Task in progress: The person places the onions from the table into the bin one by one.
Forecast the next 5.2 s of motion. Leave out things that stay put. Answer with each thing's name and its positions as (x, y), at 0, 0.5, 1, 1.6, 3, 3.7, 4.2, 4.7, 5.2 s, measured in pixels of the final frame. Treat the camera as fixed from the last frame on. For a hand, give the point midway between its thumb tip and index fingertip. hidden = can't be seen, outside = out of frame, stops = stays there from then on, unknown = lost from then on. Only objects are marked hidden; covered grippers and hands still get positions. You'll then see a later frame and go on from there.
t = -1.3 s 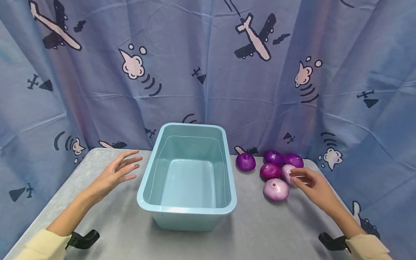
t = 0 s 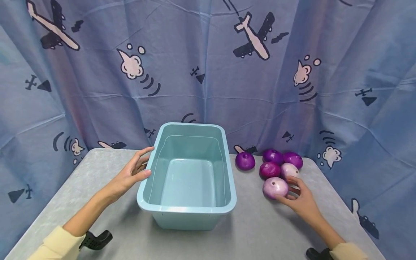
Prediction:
purple onion with pale underside: (276, 188) (276, 188) (280, 186) (284, 179) (252, 148) (227, 148) (183, 187) stops
left hand: (159, 159) (160, 159) (159, 159) (161, 159) (165, 151) stops
right hand: (287, 185) (281, 185) (286, 183) (291, 177) (261, 145) (235, 145) (241, 146) (265, 159) (281, 167)

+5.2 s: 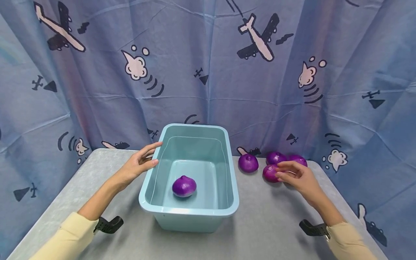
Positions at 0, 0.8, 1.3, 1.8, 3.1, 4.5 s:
pinkish-purple and white onion: (293, 174) (293, 174) (293, 174) (293, 176) (294, 175) (280, 163)
right hand: (284, 170) (307, 177) (310, 177) (305, 176) (303, 174) (290, 162)

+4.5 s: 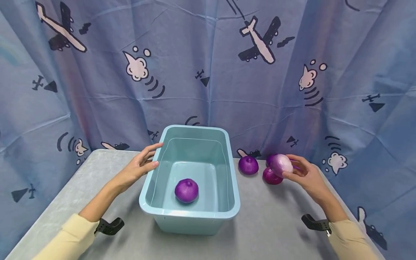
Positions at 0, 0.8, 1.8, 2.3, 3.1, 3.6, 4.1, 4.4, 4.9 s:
pinkish-purple and white onion: (281, 165) (265, 155) (240, 150) (200, 203) stops
right hand: (291, 164) (274, 153) (247, 148) (240, 149) (262, 158) (276, 163) (290, 169) (295, 172) (292, 174)

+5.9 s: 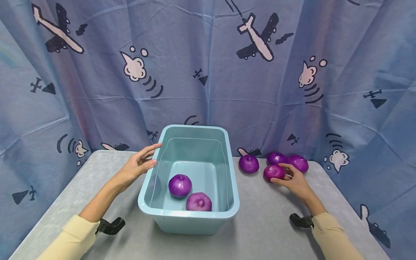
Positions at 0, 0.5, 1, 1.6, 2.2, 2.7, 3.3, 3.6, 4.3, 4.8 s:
magenta-red onion: (274, 173) (274, 173) (277, 170) (274, 165) (269, 162) (266, 158) (253, 151) (244, 149) (184, 166) (184, 166)
right hand: (281, 171) (282, 170) (285, 168) (284, 163) (278, 160) (275, 156) (263, 149) (253, 147) (237, 147) (249, 153)

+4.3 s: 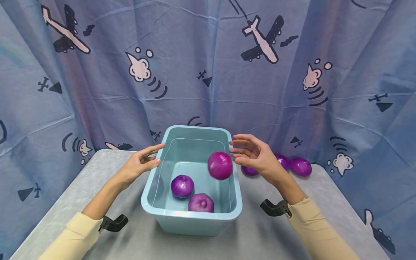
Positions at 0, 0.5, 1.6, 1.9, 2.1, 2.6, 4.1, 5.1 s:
dark purple onion: (250, 170) (250, 170) (250, 170) (250, 170) (250, 170) (250, 170) (251, 166) (261, 167)
right hand: (241, 149) (253, 155) (277, 168) (278, 170) (277, 171) (271, 168) (260, 164) (272, 166)

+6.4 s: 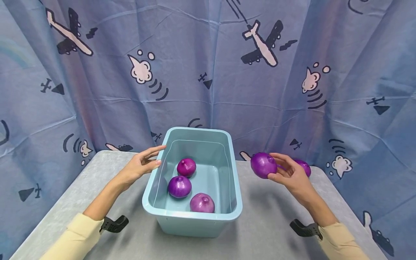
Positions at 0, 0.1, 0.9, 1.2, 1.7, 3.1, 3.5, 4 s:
dark purple onion: (264, 165) (262, 164) (247, 157) (238, 156) (224, 161) (202, 180) stops
right hand: (276, 164) (274, 163) (259, 156) (250, 156) (239, 156) (282, 172) (291, 173) (303, 177)

